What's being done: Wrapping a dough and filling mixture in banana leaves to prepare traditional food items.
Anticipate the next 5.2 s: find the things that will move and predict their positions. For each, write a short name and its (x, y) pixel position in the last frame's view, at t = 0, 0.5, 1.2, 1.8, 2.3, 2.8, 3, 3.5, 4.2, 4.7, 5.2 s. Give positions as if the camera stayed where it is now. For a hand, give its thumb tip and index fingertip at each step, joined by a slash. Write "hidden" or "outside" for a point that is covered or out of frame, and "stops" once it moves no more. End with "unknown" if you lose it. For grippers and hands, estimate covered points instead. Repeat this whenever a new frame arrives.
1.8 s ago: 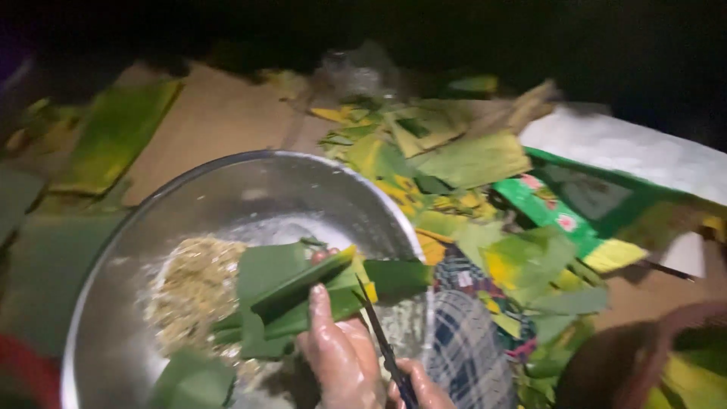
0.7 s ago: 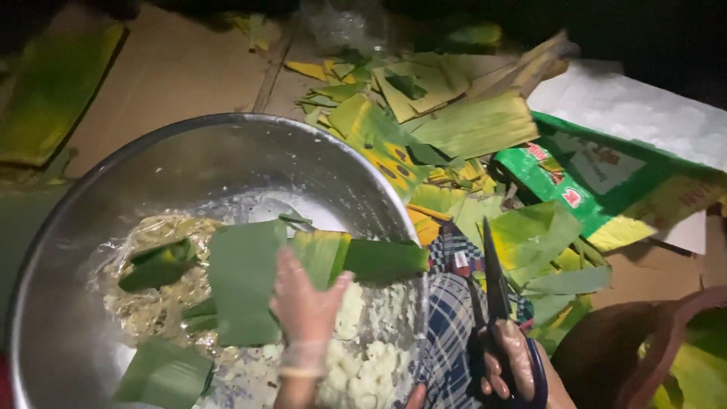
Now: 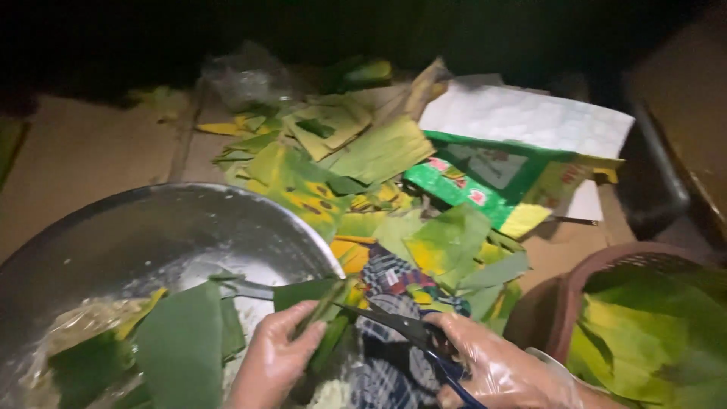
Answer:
dark-handled scissors: (423, 336) (523, 282) (429, 342) (465, 339) (487, 272) (408, 238) stops
curled dark green banana leaf piece: (89, 366) (89, 366) (178, 331) (366, 308) (203, 296) (153, 249) stops
yellow-edged banana leaf piece: (324, 320) (295, 353) (292, 348) (292, 348) (292, 348) (292, 348) (278, 347) (224, 231) stops
pale dough portion: hidden hidden hidden hidden hidden hidden hidden (285, 408) (232, 371) outside outside
left hand: (319, 332)/(326, 310) (280, 351)/(279, 302) (175, 342)/(174, 320) (365, 322)/(355, 299) (218, 332)/(179, 292) outside outside outside/(61, 403) outside/(182, 362) outside/(194, 386) outside/(156, 407)
right hand: (440, 392)/(415, 331) (529, 299)/(517, 315) (446, 379)/(432, 337) (492, 385)/(469, 342) (491, 294)/(488, 289) (341, 321)/(301, 314) (282, 326)/(276, 330) outside/(294, 402) outside outside outside

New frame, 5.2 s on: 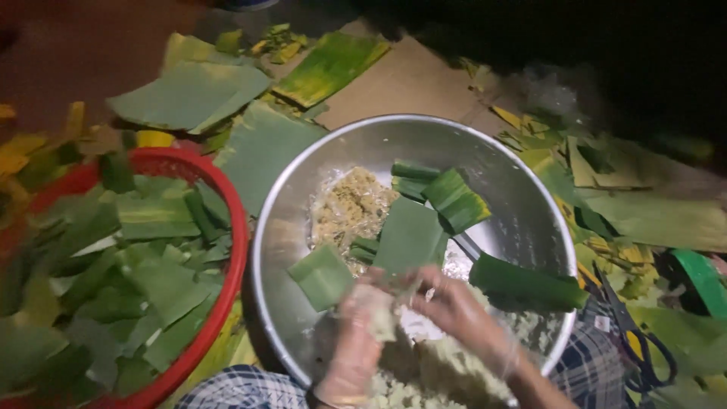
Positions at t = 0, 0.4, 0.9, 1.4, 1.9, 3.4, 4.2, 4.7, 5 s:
large rectangular banana leaf piece: (407, 239) (407, 239) (425, 228) (420, 244) (444, 249) (444, 249) (424, 253) (337, 283) (350, 262)
pale dough portion: (378, 316) (315, 265) (305, 260) (322, 249) (319, 253) (368, 259) (539, 297) (371, 270) (343, 269)
left hand: (372, 301)/(374, 273) (299, 253)/(302, 238) (302, 246)/(303, 228) (299, 241)/(306, 225) (308, 246)/(301, 224) (342, 252)/(360, 223) (400, 223)/(413, 217) (318, 258)/(334, 240) (328, 267)/(348, 259)
right hand: (405, 301)/(401, 289) (399, 287)/(392, 266) (378, 238)/(366, 210) (409, 250)/(396, 241) (358, 228)/(360, 232) (370, 255)/(356, 241) (540, 267)/(534, 273) (368, 259)/(359, 251) (349, 274)/(347, 237)

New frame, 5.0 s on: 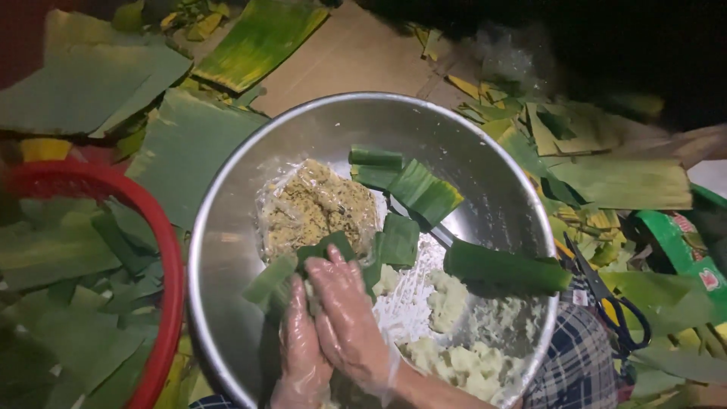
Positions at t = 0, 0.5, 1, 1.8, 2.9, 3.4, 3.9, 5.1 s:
large rectangular banana leaf piece: (318, 278) (311, 283) (317, 291) (310, 270) (251, 314) hidden hidden hidden
pale dough portion: (311, 295) (306, 299) (296, 300) (306, 280) hidden hidden hidden hidden
left hand: (294, 292)/(315, 276) (277, 292)/(306, 281) (258, 282)/(294, 267) (281, 279)/(306, 263) (221, 322)/(217, 299) (154, 384)/(162, 310) (236, 289)/(234, 258) (309, 289)/(312, 259)
right hand: (317, 308)/(309, 264) (318, 320)/(307, 275) (351, 300)/(347, 245) (318, 310)/(327, 262) (281, 307)/(271, 281) (329, 275)/(336, 277) (384, 310)/(381, 303) (325, 319)/(320, 267)

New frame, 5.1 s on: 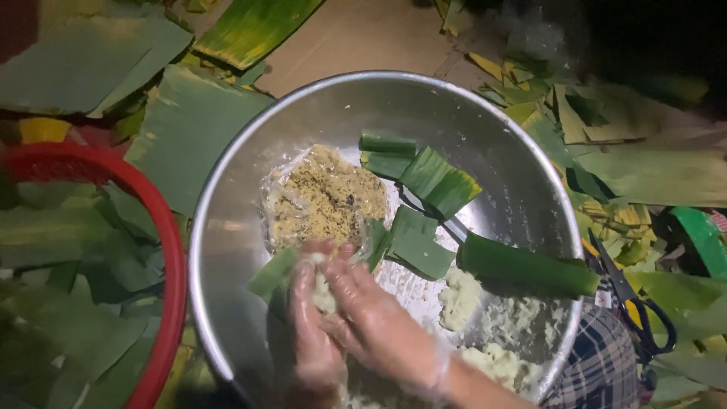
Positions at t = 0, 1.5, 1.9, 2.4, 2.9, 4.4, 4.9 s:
pale dough portion: (323, 286) (276, 266) (303, 275) (336, 275) (316, 305) hidden (472, 398)
small curled banana leaf wrapper: (376, 243) (376, 243) (376, 243) (376, 243) (376, 243) (424, 325) (414, 404)
narrow curled banana leaf strip: hidden hidden hidden hidden hidden (423, 319) (446, 377)
pinch of tan filling: hidden (324, 233) (306, 270) hidden hidden hidden hidden
left hand: (311, 282)/(314, 249) (277, 262)/(272, 235) (277, 271)/(289, 249) (286, 288)/(291, 241) (321, 288)/(329, 245) (379, 333)/(381, 290) (383, 381)/(371, 382)
right hand: (327, 315)/(321, 260) (324, 243)/(315, 234) (331, 283)/(314, 260) (336, 284)/(308, 257) (310, 319)/(298, 254) (416, 339)/(398, 334) (442, 371)/(439, 383)

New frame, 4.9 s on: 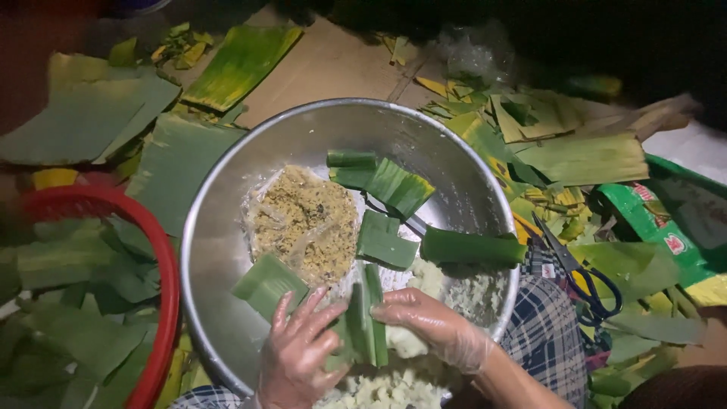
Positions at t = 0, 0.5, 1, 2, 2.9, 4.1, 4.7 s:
pale dough portion: (404, 339) hidden hidden (366, 337) (348, 331) (355, 338) (352, 338)
small curled banana leaf wrapper: (344, 335) (333, 330) (363, 349) (337, 314) (355, 326) (340, 315) (328, 326)
narrow curled banana leaf strip: (373, 315) (393, 309) (406, 305) (457, 302) (414, 286) (384, 307) (360, 310)
left hand: (346, 352)/(333, 351) (311, 320)/(301, 308) (330, 328)/(328, 307) (327, 325)/(347, 312) (321, 316)/(337, 324) (351, 329)/(358, 328) (344, 325)/(347, 316)
right hand: (376, 318)/(378, 331) (395, 321)/(395, 314) (416, 313)/(430, 319) (372, 332)/(351, 315) (438, 282)/(444, 289) (389, 329)/(372, 304) (373, 330)/(382, 325)

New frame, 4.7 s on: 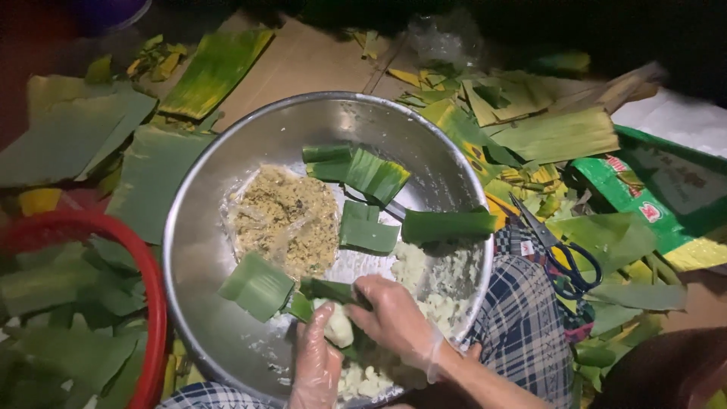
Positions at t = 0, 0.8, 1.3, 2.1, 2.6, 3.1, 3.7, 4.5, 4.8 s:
pale dough portion: (335, 323) (331, 310) (316, 313) (338, 329) (326, 325) (328, 317) (322, 341) hidden hidden
small curled banana leaf wrapper: (304, 309) (312, 309) (309, 310) (343, 344) (329, 330) (305, 306) (305, 341) (296, 341) (304, 336)
narrow curled banana leaf strip: (336, 293) (333, 280) (325, 289) (331, 301) (323, 304) (321, 288) (317, 315) hidden hidden
left hand: (326, 311)/(329, 302) (286, 303)/(314, 280) (293, 311)/(312, 293) (311, 301)/(342, 302) (307, 301)/(320, 296) (310, 300)/(321, 292) (301, 310)/(303, 297) (265, 320)/(286, 330) (277, 313)/(290, 314)
right hand: (349, 310)/(359, 305) (342, 309)/(331, 300) (344, 362)/(316, 312) (335, 306)/(329, 306) (348, 308)/(344, 280) (342, 309)/(338, 298) (317, 343)/(313, 336) (300, 346)/(302, 321) (315, 349)/(317, 329)

